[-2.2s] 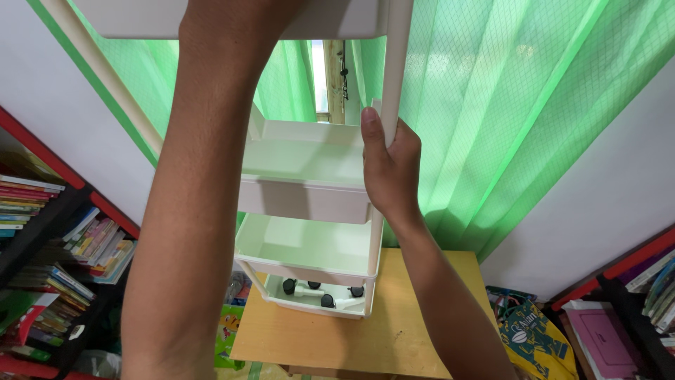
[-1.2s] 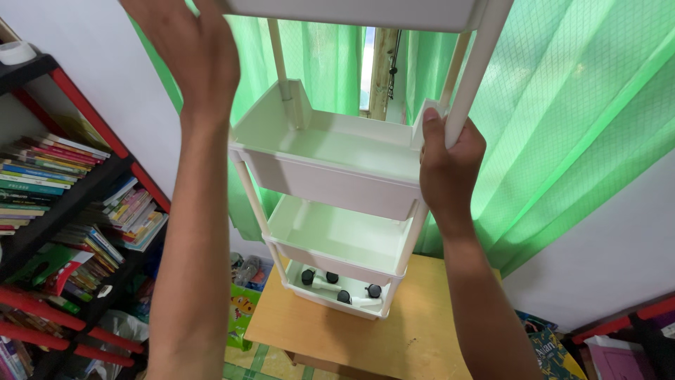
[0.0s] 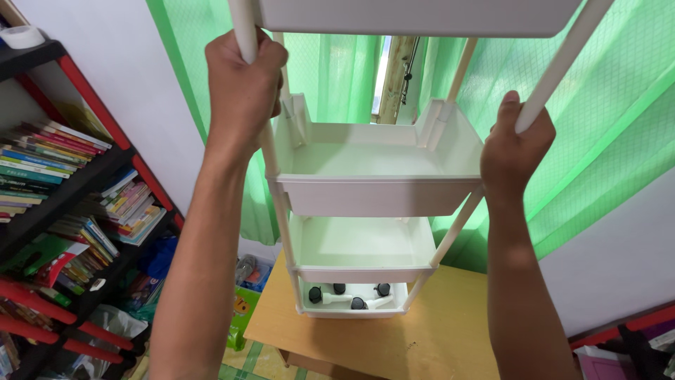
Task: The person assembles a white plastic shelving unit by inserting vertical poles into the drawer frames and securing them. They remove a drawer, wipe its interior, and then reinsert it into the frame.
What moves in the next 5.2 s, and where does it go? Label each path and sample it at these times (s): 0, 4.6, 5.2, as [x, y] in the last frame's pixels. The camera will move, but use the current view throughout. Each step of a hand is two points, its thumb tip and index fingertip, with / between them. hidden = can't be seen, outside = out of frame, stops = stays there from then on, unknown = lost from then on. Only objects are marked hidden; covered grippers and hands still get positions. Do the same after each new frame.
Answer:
white plastic shelving unit: [374, 195] [334, 184] [333, 186]
left hand: [278, 48]/[271, 65] [293, 52]/[271, 69] [281, 40]/[261, 58]

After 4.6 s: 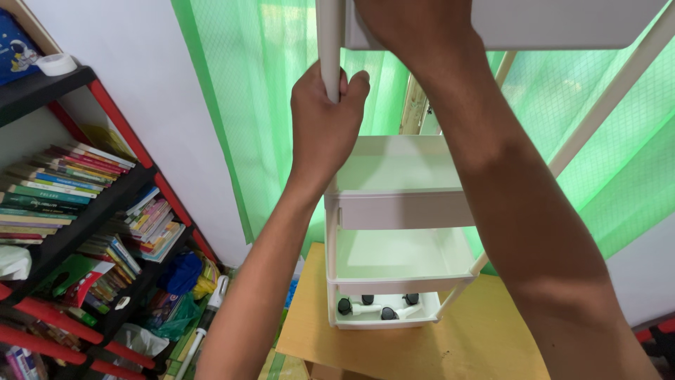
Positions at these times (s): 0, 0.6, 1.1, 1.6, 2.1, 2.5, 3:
white plastic shelving unit: [401, 206] [400, 207] [398, 210] [398, 214] [428, 205] [400, 215] [385, 218]
left hand: [363, 76]/[341, 93] [351, 64]/[332, 83] [349, 73]/[326, 95] [358, 140]/[340, 160] [373, 153]/[373, 175] [439, 171]/[431, 188] [473, 189]/[447, 178]

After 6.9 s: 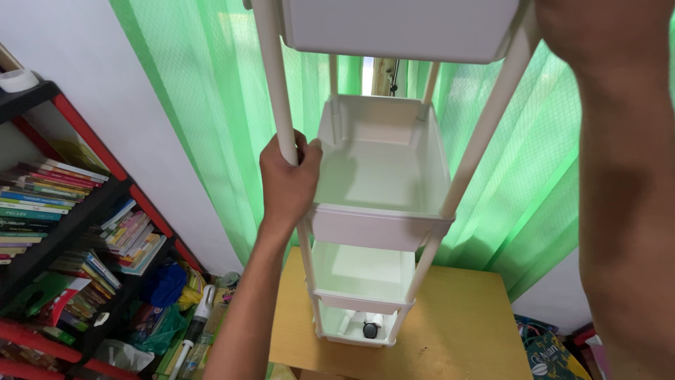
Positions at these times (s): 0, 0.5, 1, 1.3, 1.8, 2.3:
white plastic shelving unit: [374, 216] [350, 216] [348, 221] [344, 221] [342, 214] [355, 205]
left hand: [315, 142]/[305, 156] [274, 136]/[264, 151] [269, 143]/[258, 154] [257, 143]/[245, 152] [243, 134]/[234, 143] [252, 90]/[244, 103]

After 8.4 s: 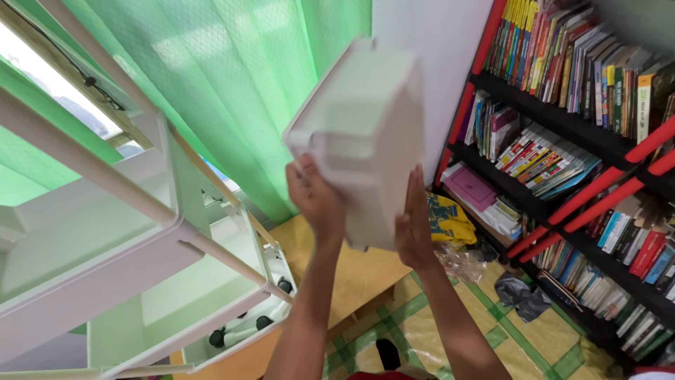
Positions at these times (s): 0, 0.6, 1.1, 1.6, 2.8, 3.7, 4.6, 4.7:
white plastic drawer tray: [359, 142] [367, 223] [369, 220] [353, 197] [398, 245] [387, 241] [378, 269] [380, 269]
left hand: [307, 155]/[314, 162] [295, 226]/[313, 217] [295, 231]/[311, 222] [275, 235]/[289, 220] [329, 241]/[326, 235] [344, 286]/[326, 260] [337, 310]/[325, 287] [340, 311]/[328, 286]
right hand: [405, 218]/[416, 176] [378, 225]/[385, 189] [350, 233]/[352, 195] [433, 240]/[448, 225] [470, 233]/[455, 225] [431, 259]/[440, 245] [422, 271]/[432, 284] [405, 252]/[397, 255]

